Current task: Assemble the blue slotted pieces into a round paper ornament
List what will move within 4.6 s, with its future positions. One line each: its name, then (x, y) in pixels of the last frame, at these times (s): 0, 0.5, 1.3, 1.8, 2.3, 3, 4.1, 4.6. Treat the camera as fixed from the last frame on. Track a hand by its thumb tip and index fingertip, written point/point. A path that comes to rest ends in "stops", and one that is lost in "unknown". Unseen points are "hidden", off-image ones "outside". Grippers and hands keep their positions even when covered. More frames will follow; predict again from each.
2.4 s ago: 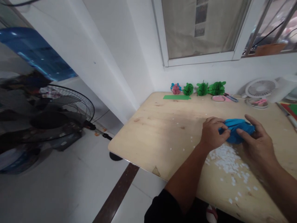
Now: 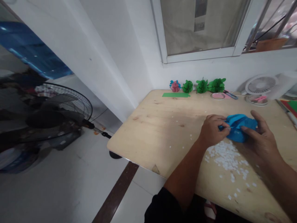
left hand: (229, 130)/(230, 130) (230, 130)/(231, 131) (238, 137)/(232, 133) (235, 133)/(232, 133) (232, 133)/(232, 133) (232, 131)/(232, 130) (238, 133)/(231, 130) (232, 129)/(230, 130)
right hand: (238, 128)/(251, 111) (240, 130)/(251, 111) (241, 130)/(252, 112) (242, 130)/(250, 113) stops

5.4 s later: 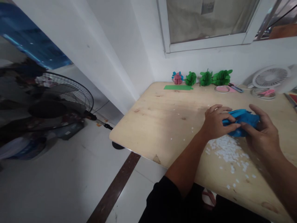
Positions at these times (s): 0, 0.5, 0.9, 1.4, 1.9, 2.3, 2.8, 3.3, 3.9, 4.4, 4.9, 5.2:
left hand: (239, 125)/(234, 123) (234, 121)/(232, 122) (235, 121)/(235, 123) (237, 121)/(237, 122) (235, 120)/(235, 122) (233, 120)/(234, 122) (242, 130)/(237, 122) (239, 132)/(235, 123) (236, 124)/(233, 126) (231, 122)/(231, 124) (232, 121)/(231, 122) (235, 123)/(234, 123)
right hand: (236, 126)/(249, 105) (236, 125)/(249, 105) (239, 124)/(250, 105) (240, 123)/(247, 106) (240, 124)/(247, 107) (240, 123)/(246, 107) (241, 125)/(248, 107) (243, 124)/(250, 106) (245, 123)/(252, 107) stops

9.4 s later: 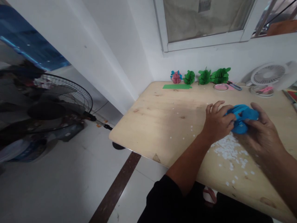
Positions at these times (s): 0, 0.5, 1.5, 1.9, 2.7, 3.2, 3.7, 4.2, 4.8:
left hand: (232, 121)/(234, 121) (234, 122)/(234, 122) (233, 116)/(232, 117) (233, 116)/(232, 116) (234, 118)/(233, 118) (233, 120)/(232, 122) (228, 116)/(229, 119) (227, 114)/(227, 118) (228, 116)/(230, 117)
right hand: (242, 120)/(252, 104) (242, 121)/(253, 103) (240, 121)/(256, 102) (239, 121)/(256, 102) (238, 121)/(256, 101) (233, 123)/(251, 101) (234, 123)/(249, 101) (236, 124)/(249, 102) (239, 122)/(250, 102)

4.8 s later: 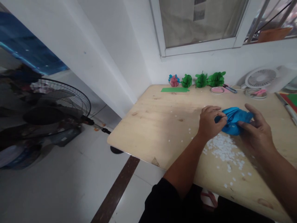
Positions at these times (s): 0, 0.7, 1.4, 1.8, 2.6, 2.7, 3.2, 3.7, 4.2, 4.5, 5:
left hand: (224, 118)/(226, 119) (231, 123)/(231, 125) (230, 122)/(231, 121) (227, 119)/(228, 117) (227, 119)/(229, 120) (227, 119)/(228, 120) (228, 120)/(228, 120) (228, 121)/(227, 121) (228, 120)/(228, 120) (230, 122)/(230, 122) (228, 120)/(229, 121)
right hand: (235, 124)/(244, 104) (235, 123)/(247, 105) (235, 126)/(244, 106) (229, 128)/(236, 109) (230, 129)/(234, 108) (230, 129)/(234, 108) (228, 128)/(232, 109) (225, 128)/(230, 109) (227, 127)/(232, 107) (228, 126)/(232, 108) (228, 125)/(232, 108)

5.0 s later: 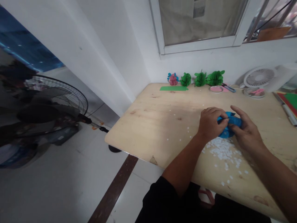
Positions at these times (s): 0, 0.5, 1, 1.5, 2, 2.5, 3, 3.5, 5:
blue slotted paper ornament: (230, 124) (234, 122) (236, 121) (236, 120) (239, 118) (242, 117) (242, 117) (240, 118) (239, 119)
left hand: (226, 119)/(227, 120) (229, 124)/(234, 116) (233, 126)/(235, 111) (232, 123)/(231, 110) (226, 121)/(231, 124) (235, 124)/(232, 121) (235, 127)/(233, 120) (236, 127)/(232, 119) (236, 129)/(231, 125)
right hand: (227, 124)/(230, 107) (231, 123)/(237, 106) (236, 120)/(245, 105) (239, 120)/(246, 105) (242, 119)/(251, 104) (245, 119)/(257, 103) (245, 119)/(256, 103) (243, 119)/(253, 103) (244, 120)/(251, 103)

